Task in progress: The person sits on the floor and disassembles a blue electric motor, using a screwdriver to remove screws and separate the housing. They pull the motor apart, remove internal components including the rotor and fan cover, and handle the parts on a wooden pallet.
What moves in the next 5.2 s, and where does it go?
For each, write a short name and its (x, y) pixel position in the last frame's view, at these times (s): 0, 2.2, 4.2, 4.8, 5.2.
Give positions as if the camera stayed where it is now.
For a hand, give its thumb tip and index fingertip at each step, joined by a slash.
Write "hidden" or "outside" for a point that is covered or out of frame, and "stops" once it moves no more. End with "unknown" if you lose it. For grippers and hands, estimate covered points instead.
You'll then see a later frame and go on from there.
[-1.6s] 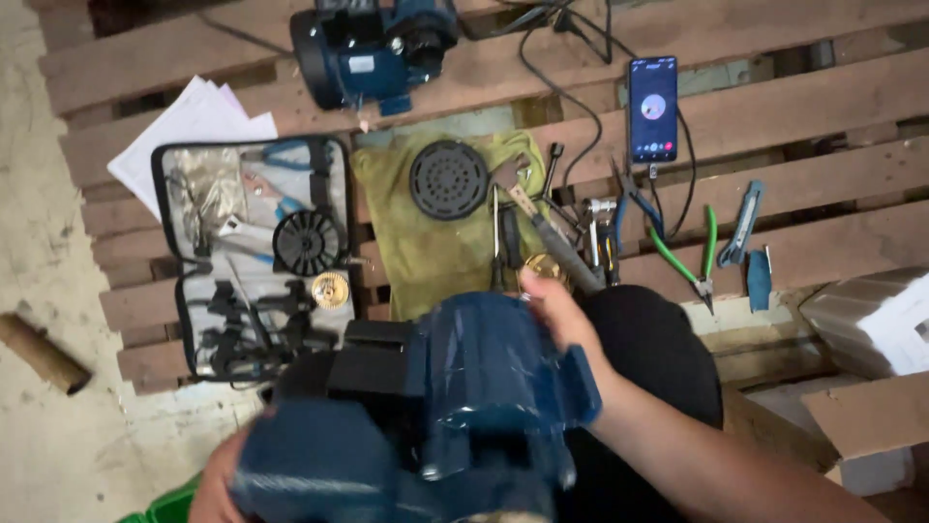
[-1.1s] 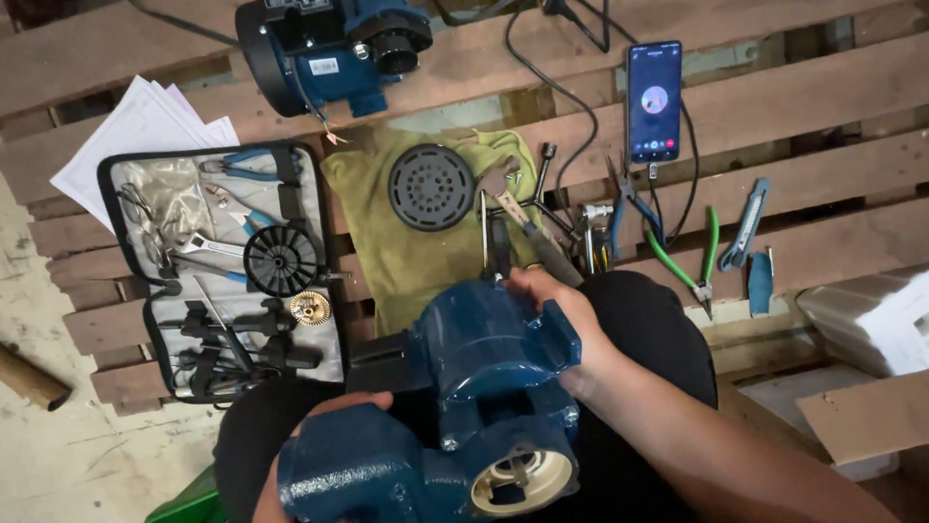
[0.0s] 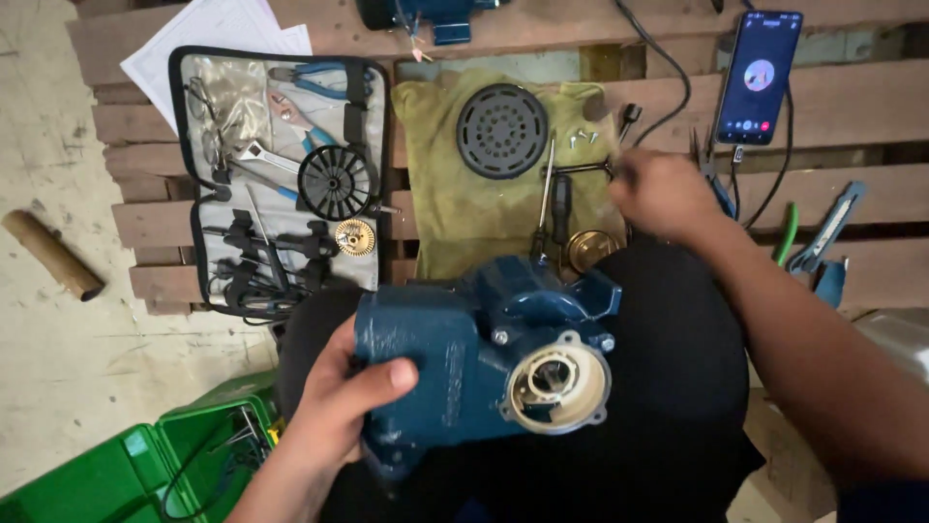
blue pump motor housing: (479, 356) (490, 414) (476, 417) (483, 424) (443, 434)
hammer: (615, 153) (691, 482) (667, 497) outside (800, 438)
left hand: (401, 375)/(419, 325) (426, 391)/(459, 345) (421, 398)/(449, 358) (417, 402)/(446, 359) (350, 456)/(370, 388)
right hand: (626, 188)/(633, 170) (708, 510)/(724, 493) (704, 491)/(716, 475) outside (768, 380)/(755, 352)

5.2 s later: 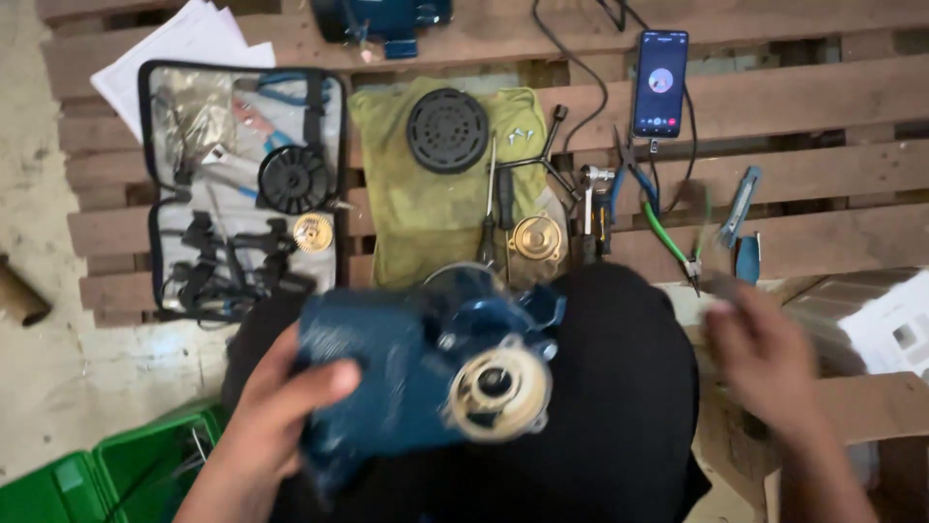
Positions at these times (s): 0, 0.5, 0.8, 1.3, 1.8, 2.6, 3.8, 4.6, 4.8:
blue pump motor housing: (428, 363) (441, 308) (443, 291) (437, 260) (450, 289) (441, 240) (430, 275) (414, 278) (409, 278)
blue end cover with rotor: hidden (459, 254) (435, 243) (392, 204) (459, 255) (418, 174) (412, 216) (423, 223) (427, 227)
hammer: (718, 273) (567, 147) (553, 145) stops
left hand: (341, 377)/(359, 326) (333, 398)/(357, 326) (362, 421)/(375, 326) (463, 367)/(456, 284) (462, 399)/(479, 379) (459, 298)/(487, 266) (452, 348)/(460, 290) (465, 311)/(446, 327) (464, 311)/(443, 329)
right hand: (717, 308)/(705, 289) (574, 189)/(585, 153) (653, 192)/(646, 179) (500, 187)/(518, 189) (414, 238)/(398, 237) (439, 219)/(402, 148) (415, 261)/(384, 178) (438, 269)/(390, 200) (448, 269)/(401, 203)

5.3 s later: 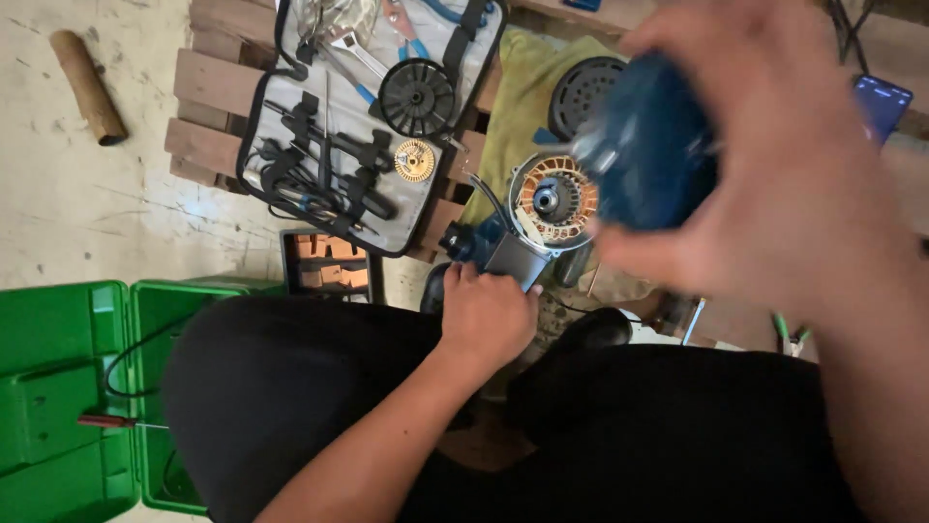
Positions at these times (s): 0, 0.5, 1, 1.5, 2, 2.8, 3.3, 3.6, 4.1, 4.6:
blue pump motor housing: (530, 225) (547, 227) (625, 223) stops
blue end cover with rotor: (646, 145) (743, 137) (777, 124) (836, 203) (819, 215) (777, 193) (787, 167) (793, 189) (712, 211) (631, 143)
left hand: (534, 292)/(499, 304) (537, 305)/(507, 318) (596, 353)/(557, 356) (691, 214)/(707, 134) (689, 209)/(694, 166) (715, 257)/(723, 114) (691, 239)/(712, 132) (649, 232)/(698, 145) (716, 231)/(687, 178) (623, 93)/(600, 95)
right hand: (620, 226)/(639, 41) (734, 210)/(762, 39) (787, 198)/(798, 20) (877, 250)/(889, 79) outside/(833, 119) outside/(832, 111) outside/(881, 105) outside (799, 177)/(801, 106) (711, 211)/(698, 208)

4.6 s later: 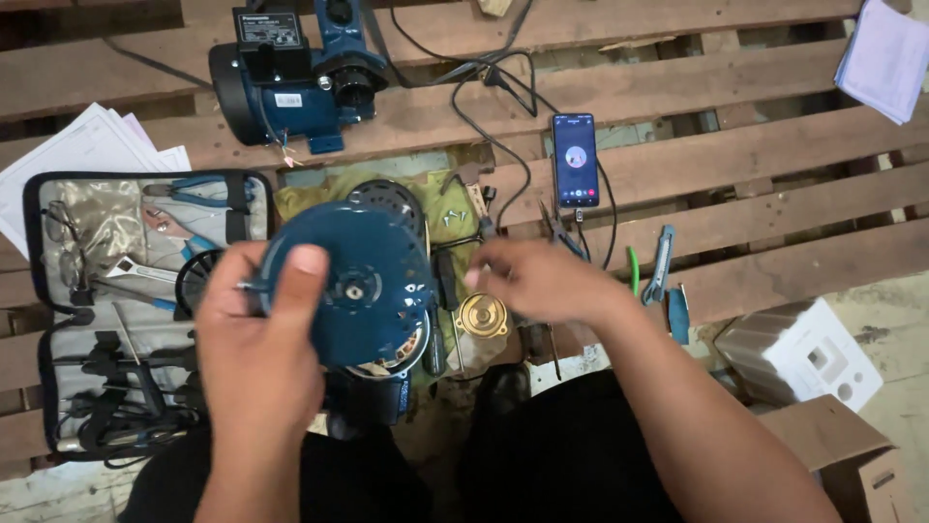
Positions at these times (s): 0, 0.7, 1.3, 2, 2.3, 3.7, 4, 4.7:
blue end cover with rotor: (348, 285) (319, 271) (364, 316) (392, 305) (369, 306) (344, 297) (342, 296) (334, 310)
left hand: (312, 261)/(305, 262) (228, 253)/(259, 256) (214, 298)/(293, 255) (246, 299)/(291, 255) (218, 286)/(285, 255) (213, 284)/(295, 252) stops
right hand: (475, 273)/(477, 266) (498, 244)/(501, 236) (465, 276)/(440, 259) (470, 297)/(472, 278) (464, 277)/(436, 262) (447, 286)/(432, 272) stops

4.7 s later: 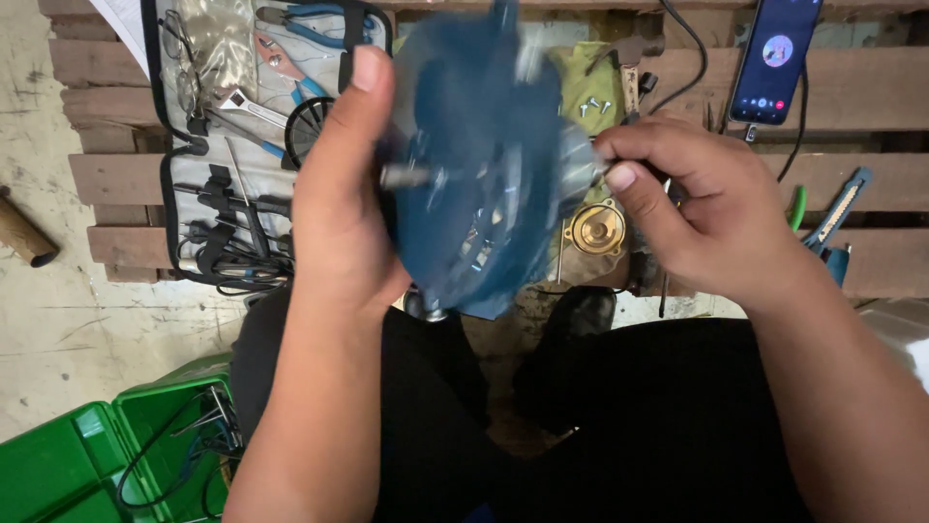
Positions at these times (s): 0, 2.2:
blue end cover with rotor: (479, 167) (487, 54)
left hand: (362, 71)/(458, 70) (414, 202)/(445, 58)

